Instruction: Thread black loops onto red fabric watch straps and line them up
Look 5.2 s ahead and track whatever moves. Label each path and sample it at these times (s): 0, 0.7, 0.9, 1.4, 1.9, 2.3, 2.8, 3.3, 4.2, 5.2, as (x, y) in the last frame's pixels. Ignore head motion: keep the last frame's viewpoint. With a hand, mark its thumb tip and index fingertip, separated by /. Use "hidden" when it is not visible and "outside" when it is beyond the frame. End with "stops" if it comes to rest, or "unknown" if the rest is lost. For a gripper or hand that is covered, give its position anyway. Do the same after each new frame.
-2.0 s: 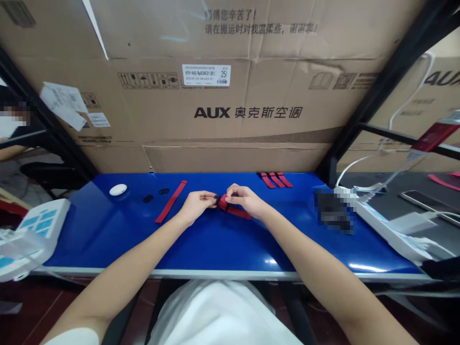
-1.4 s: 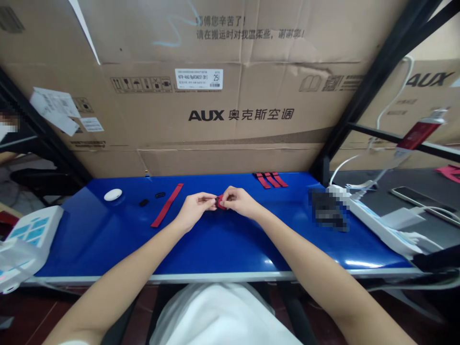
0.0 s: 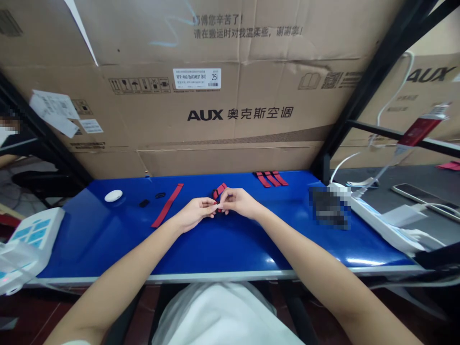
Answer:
red fabric watch strap: (221, 192) (213, 195) (213, 195) (217, 202) (219, 203) (219, 205) (217, 200) (218, 198) (223, 200) (217, 203)
left hand: (220, 207)/(218, 206) (194, 192)/(189, 191) (198, 190)/(193, 191) (215, 195)/(210, 196) (217, 199)/(214, 198) (219, 203)/(216, 201) (219, 207)/(217, 197) (218, 204)/(215, 194) (217, 203)/(213, 198) (213, 208)/(215, 208)
right hand: (218, 205)/(222, 204) (232, 196)/(234, 195) (226, 193)/(227, 193) (219, 202)/(222, 205) (220, 201)/(223, 205) (221, 205)/(223, 207) (222, 202)/(222, 203) (218, 207)/(217, 192) (216, 209)/(220, 197) (236, 195)/(232, 186)

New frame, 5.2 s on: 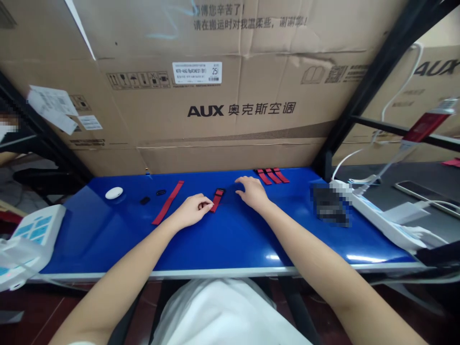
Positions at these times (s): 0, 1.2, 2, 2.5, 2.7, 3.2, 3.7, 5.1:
red fabric watch strap: (217, 200) (216, 195) (216, 195) (216, 195) (216, 195) (216, 195) (234, 182) (255, 178)
red fabric watch strap: (168, 202) (168, 202) (168, 202) (168, 202) (168, 202) (168, 202) (182, 199) (213, 207)
small black loop: (161, 193) (161, 193) (161, 193) (161, 193) (161, 193) (161, 193) (161, 193) (170, 196)
left hand: (213, 205)/(215, 206) (207, 199)/(205, 190) stops
right hand: (236, 192)/(233, 184) (226, 198)/(225, 187) stops

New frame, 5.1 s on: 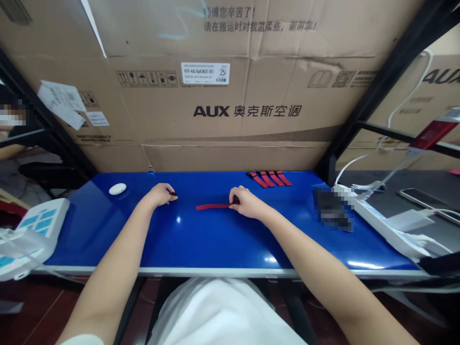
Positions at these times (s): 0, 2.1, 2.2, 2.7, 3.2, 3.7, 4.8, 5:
red fabric watch strap: (216, 206) (233, 196) (233, 196) (230, 199) (225, 201) (215, 201) (220, 194) (221, 202)
left hand: (179, 199)/(175, 194) (158, 190)/(146, 191) (158, 194)/(144, 196) (209, 191)/(209, 188) (215, 199)/(214, 191) (220, 203)/(218, 195) (221, 205)/(218, 199) (220, 214)/(220, 209)
right hand: (233, 205)/(231, 204) (228, 192)/(229, 194) (228, 192)/(229, 194) (224, 197)/(226, 198) (225, 199)/(226, 200) (218, 200)/(219, 196) (223, 198)/(222, 195) (229, 201)/(221, 191)

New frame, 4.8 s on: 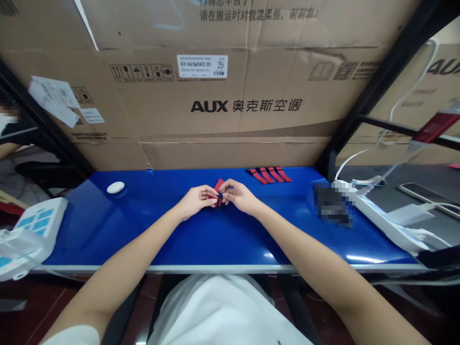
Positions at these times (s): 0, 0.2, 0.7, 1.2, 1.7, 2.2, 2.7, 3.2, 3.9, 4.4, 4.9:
red fabric watch strap: (218, 191) (220, 199) (217, 192) (217, 198) (220, 200) (213, 194) (213, 195) (216, 192) (219, 193) (213, 195) (210, 198)
left hand: (220, 202)/(217, 196) (219, 211)/(219, 206) (209, 191)/(207, 192) (215, 190)/(209, 190) (219, 196)/(217, 196) (220, 201)/(219, 193) (220, 201)/(221, 192) (220, 199)/(213, 189) (216, 195)/(211, 191) (204, 198)/(204, 196) (207, 202)/(217, 200)
right hand: (222, 195)/(221, 192) (229, 198)/(220, 189) (223, 193)/(223, 192) (220, 196)/(224, 200) (222, 201)/(224, 202) (220, 197)/(222, 199) (219, 196)/(224, 199) (219, 199)/(216, 189) (219, 199)/(215, 189) (221, 199)/(215, 187) (221, 199)/(217, 191)

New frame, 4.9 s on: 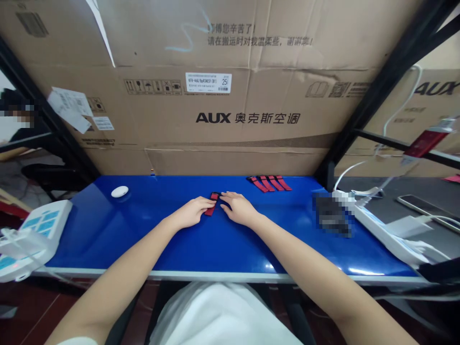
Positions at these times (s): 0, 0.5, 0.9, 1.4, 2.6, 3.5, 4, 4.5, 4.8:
left hand: (208, 208)/(219, 207) (210, 205)/(219, 201) (207, 205)/(209, 194) (210, 206)/(214, 199) unknown
right hand: (222, 205)/(219, 197) (224, 204)/(222, 194) (222, 207)/(221, 194) (222, 206)/(222, 193) (219, 209)/(221, 193) (228, 203)/(222, 193) (222, 206)/(223, 205) stops

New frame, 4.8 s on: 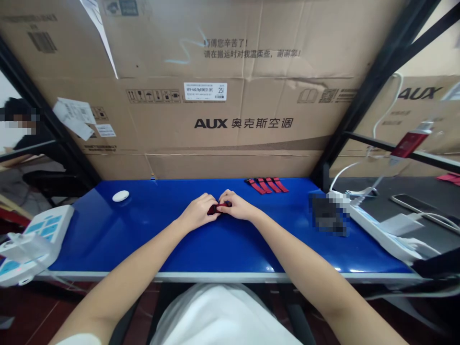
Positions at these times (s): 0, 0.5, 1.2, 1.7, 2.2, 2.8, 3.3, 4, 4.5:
red fabric watch strap: (256, 186) (256, 186) (256, 186) (252, 184) (224, 199) (213, 202) (214, 209) (213, 207) (222, 189)
red fabric watch strap: (216, 208) (220, 194) (209, 218) (186, 200) stops
left hand: (219, 212)/(220, 208) (222, 208)/(222, 207) (218, 203)/(219, 212) (184, 196)/(180, 196) (176, 195)/(172, 190) (212, 205)/(208, 193) (222, 217)/(219, 209) (220, 212)/(219, 205) (223, 207)/(223, 209)
right hand: (218, 208)/(222, 209) (221, 195)/(222, 197) (215, 196)/(217, 198) (246, 194)/(252, 188) (235, 200)/(225, 193) (227, 203)/(223, 200) (218, 210)/(222, 207) (218, 206)/(221, 207) (224, 190)/(225, 192)

